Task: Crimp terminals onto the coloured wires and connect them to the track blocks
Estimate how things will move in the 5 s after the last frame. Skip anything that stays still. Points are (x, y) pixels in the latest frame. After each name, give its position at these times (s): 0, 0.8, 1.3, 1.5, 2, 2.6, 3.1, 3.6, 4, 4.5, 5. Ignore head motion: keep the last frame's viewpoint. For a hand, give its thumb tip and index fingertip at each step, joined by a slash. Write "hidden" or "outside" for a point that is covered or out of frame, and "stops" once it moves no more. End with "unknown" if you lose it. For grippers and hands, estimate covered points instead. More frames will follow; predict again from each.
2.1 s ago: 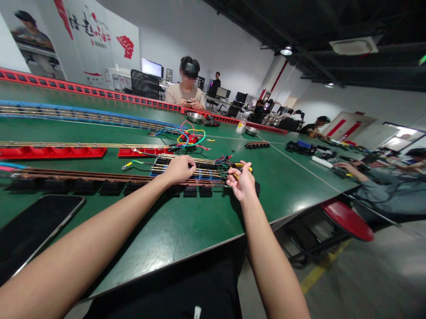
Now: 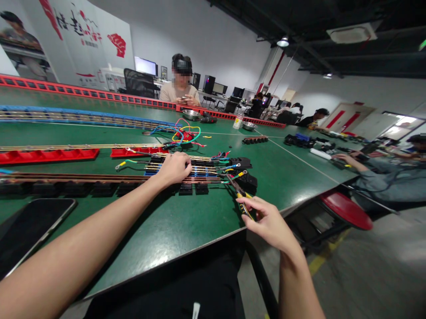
yellow and black pliers: (242, 198) (241, 199) (241, 203) (247, 198) (259, 206) (242, 193) (242, 194) (239, 191) (232, 192) (232, 193) (235, 195)
black block with wires: (248, 183) (248, 183) (248, 183) (248, 183) (248, 183) (248, 183) (248, 183) (250, 181) (254, 173) (255, 174) (252, 179)
right hand: (244, 216)/(235, 202) (243, 212)/(236, 193) (249, 195)/(241, 193) (246, 199)/(244, 190) (263, 207)/(251, 196) (246, 191)/(238, 185) (250, 188)/(239, 184) (239, 197)/(234, 186) (228, 210)/(222, 199) (226, 210)/(221, 203) (230, 203)/(227, 197)

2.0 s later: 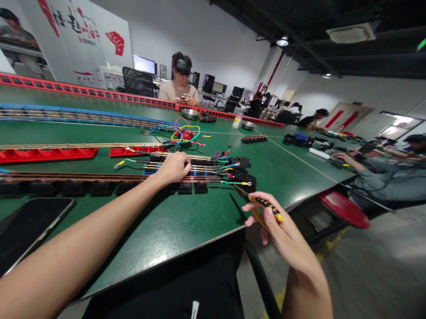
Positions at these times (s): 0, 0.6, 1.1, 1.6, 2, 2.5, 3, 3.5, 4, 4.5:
yellow and black pliers: (258, 205) (241, 192) (241, 193) (238, 190) (231, 191) (231, 192) (234, 194) (243, 191) (246, 192) (240, 189)
black block with wires: (247, 182) (247, 182) (247, 182) (249, 180) (253, 172) (254, 173) (251, 178) stops
right hand: (262, 205)/(250, 195) (245, 190)/(238, 184) (249, 187)/(238, 183) (238, 196)/(233, 185) (227, 209)/(221, 198) (226, 209)/(220, 202) (229, 202)/(227, 197) (244, 190)/(237, 184) (246, 198)/(241, 187) (238, 191)/(235, 182)

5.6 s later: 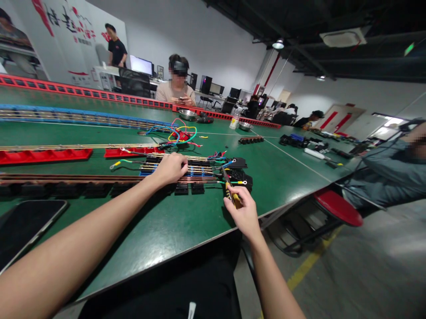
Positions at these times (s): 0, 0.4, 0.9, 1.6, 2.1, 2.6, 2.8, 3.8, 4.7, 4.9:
yellow and black pliers: (230, 189) (227, 188) (227, 188) (234, 187) (237, 187) (235, 184) (232, 179) (224, 170) (217, 174) (216, 176)
black block with wires: (238, 163) (238, 163) (238, 163) (238, 163) (238, 163) (238, 163) (238, 163) (238, 163) (232, 146) (229, 144)
right hand: (226, 198)/(227, 191) (225, 201)/(222, 193) (225, 201)/(222, 192) (242, 187)/(238, 183) (234, 190)/(233, 183) (238, 186)/(236, 179) (235, 181)/(233, 175) (232, 162)/(223, 160) (209, 181)/(206, 174) (208, 184)/(206, 175)

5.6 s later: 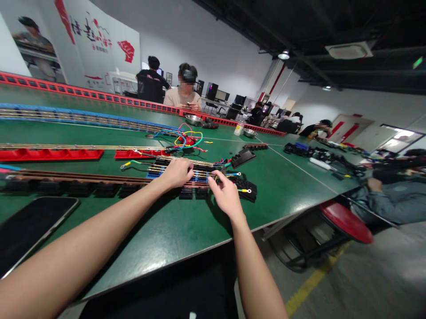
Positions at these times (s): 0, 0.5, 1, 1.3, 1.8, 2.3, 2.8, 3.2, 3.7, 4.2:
yellow and black pliers: (217, 178) (226, 177) (233, 179) (233, 180) (235, 172) (228, 174) (223, 178) (219, 178) (229, 171) (235, 177)
black block with wires: (242, 158) (243, 163) (241, 172) stops
right hand: (209, 179)/(209, 176) (221, 170)/(223, 171) (237, 169)/(231, 170) (231, 178)/(231, 172) (237, 167)/(233, 166) (228, 171)/(224, 166) (217, 184)/(214, 178) (212, 181)/(213, 173) (236, 168)/(232, 166) (246, 167)/(239, 167)

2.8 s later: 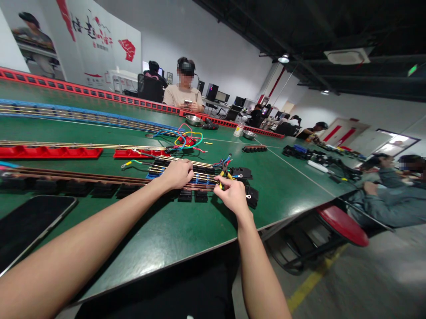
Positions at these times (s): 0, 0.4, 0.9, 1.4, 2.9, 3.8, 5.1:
yellow and black pliers: (224, 179) (219, 179) (230, 173) (235, 178) (251, 200) (243, 205) (245, 205)
right hand: (217, 185)/(214, 179) (213, 182)/(214, 174) (237, 170)/(232, 168) (247, 168)/(240, 169) (259, 201)/(251, 195) (245, 215)/(244, 209) (250, 222)/(246, 219)

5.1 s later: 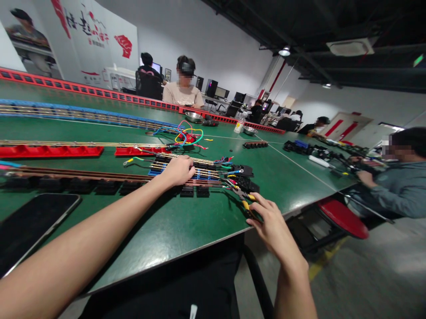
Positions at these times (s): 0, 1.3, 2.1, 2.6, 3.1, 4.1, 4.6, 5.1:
yellow and black pliers: (246, 200) (248, 198) (240, 205) (239, 203) (234, 211) (233, 199) (227, 197) (227, 196)
black block with wires: (250, 186) (250, 186) (250, 186) (250, 186) (250, 186) (250, 186) (257, 180) (254, 183)
right hand: (251, 217)/(247, 213) (256, 210)/(251, 210) (239, 221)/(240, 218) (244, 198)/(238, 203) (242, 207)/(233, 212) (229, 203)/(232, 209) (218, 213)/(227, 213) (220, 209)/(223, 213)

